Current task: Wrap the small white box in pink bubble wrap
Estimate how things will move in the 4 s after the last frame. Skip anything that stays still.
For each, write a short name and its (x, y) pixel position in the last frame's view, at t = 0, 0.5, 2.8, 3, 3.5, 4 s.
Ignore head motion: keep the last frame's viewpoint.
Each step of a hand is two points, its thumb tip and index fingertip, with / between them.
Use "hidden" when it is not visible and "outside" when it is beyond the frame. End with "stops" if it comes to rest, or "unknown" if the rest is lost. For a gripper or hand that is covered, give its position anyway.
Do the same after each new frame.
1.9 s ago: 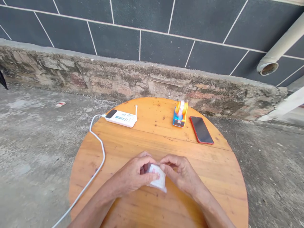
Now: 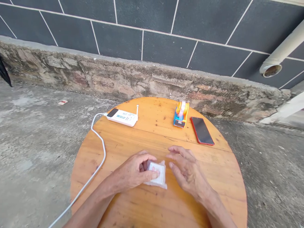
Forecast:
small white box with red logo: (156, 174) (155, 173) (159, 167) stops
pink bubble wrap sheet: (156, 175) (155, 173) (158, 167) stops
left hand: (157, 173)/(158, 163) (149, 186)/(160, 161) unknown
right hand: (173, 165)/(167, 158) (162, 185)/(160, 153) (172, 146)/(171, 148) (157, 111)/(154, 106) (156, 117)/(155, 116) (183, 179)/(181, 162)

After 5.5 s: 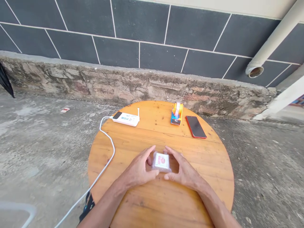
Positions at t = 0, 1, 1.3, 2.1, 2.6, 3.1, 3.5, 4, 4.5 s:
left hand: (153, 171)/(155, 147) (153, 167)/(157, 145) (154, 168)/(158, 147) (155, 156)/(157, 146) (161, 161)/(158, 144) (156, 170)/(156, 144) (154, 171)/(156, 145) (157, 165)/(156, 146) (160, 184)/(159, 148)
right hand: (164, 178)/(166, 147) (165, 170)/(168, 145) (165, 173)/(167, 147) (172, 147)/(166, 140) (172, 146)/(164, 140) (174, 147)/(165, 140) (182, 145)/(169, 141) (184, 146)/(170, 142) (172, 147)/(164, 140)

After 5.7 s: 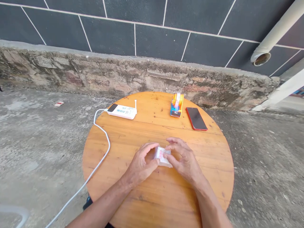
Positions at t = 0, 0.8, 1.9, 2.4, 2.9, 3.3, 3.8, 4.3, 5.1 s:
small white box with red logo: (164, 156) (162, 156) (164, 161) (161, 163) (161, 170) (163, 156) stops
pink bubble wrap sheet: (163, 157) (162, 157) (166, 155) (164, 155) (165, 161) (166, 163) (166, 162) (163, 148) (164, 162)
left hand: (156, 159)/(160, 145) (161, 158)/(160, 142) (160, 169)/(162, 142) (161, 170)/(164, 159) (159, 169)/(159, 168) (153, 159)/(157, 155) (150, 151)/(150, 153) (143, 141)/(143, 133) (138, 151)/(142, 141)
right hand: (166, 154)/(165, 151) (167, 151)/(165, 153) (178, 127)/(176, 133) (172, 126)/(171, 130) (177, 132)/(178, 137) (181, 152)/(184, 159) (187, 156)/(188, 164) (184, 142)/(183, 139) (193, 205)/(181, 198)

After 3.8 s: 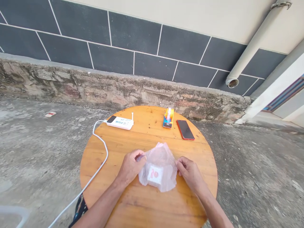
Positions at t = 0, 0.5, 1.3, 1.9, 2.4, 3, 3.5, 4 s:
pink bubble wrap sheet: (159, 168) (156, 155) (157, 167) (157, 168) (159, 168) (156, 167) (156, 168) (155, 169)
left hand: (145, 157)/(145, 159) (139, 149)/(138, 142) (135, 155)/(139, 147) (143, 167)/(148, 169) (139, 158)/(144, 156) (138, 153)/(139, 143) (138, 160)/(143, 149) (139, 159)/(143, 150)
right hand: (176, 161)/(178, 169) (174, 148)/(174, 147) (181, 202)/(171, 196) (170, 158)/(159, 153) (168, 146)/(168, 142) (170, 135)/(169, 140) (171, 138)/(171, 142) (174, 135)/(173, 138)

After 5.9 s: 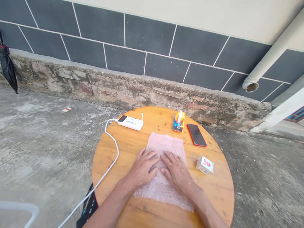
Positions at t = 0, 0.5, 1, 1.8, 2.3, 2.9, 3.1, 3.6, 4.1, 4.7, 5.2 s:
small white box with red logo: (205, 165) (205, 165) (205, 165) (205, 165) (207, 167) (207, 167) (207, 167) (204, 165) (164, 166) stops
left hand: (155, 168)/(161, 161) (155, 170)/(162, 160) (152, 166)/(158, 159) (150, 169)/(158, 160) (152, 172)/(159, 166) (153, 172)/(159, 164) (152, 168)/(158, 159) (149, 165)/(156, 160) stops
right hand: (165, 169)/(162, 157) (174, 204)/(165, 186) (212, 172)/(215, 160) (208, 172)/(213, 160) (167, 155)/(164, 151) (183, 163)/(183, 154) (208, 167)/(211, 154) (204, 169)/(205, 157) (170, 172)/(167, 157) (169, 171)/(166, 156) (168, 171)/(164, 157)

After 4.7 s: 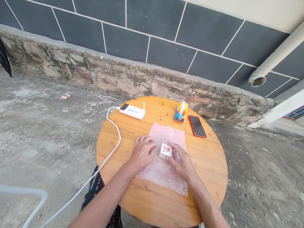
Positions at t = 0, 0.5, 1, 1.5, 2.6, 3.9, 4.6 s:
small white box with red logo: (165, 151) (165, 152) (166, 152) (165, 152) (168, 158) (168, 158) (172, 162)
pink bubble wrap sheet: (164, 159) (164, 159) (164, 159) (164, 159) (166, 156) (168, 151) (167, 152)
left hand: (151, 151)/(157, 149) (151, 151)/(158, 146) (151, 151)/(158, 146) (151, 151)/(158, 146) (160, 180)/(165, 185) (163, 160)/(166, 163) (167, 158)/(170, 163)
right hand: (170, 157)/(168, 144) (169, 157)/(166, 145) (169, 157)/(165, 145) (170, 158)/(169, 144) (176, 191)/(169, 191) (186, 174)/(185, 161) (187, 167)/(189, 157)

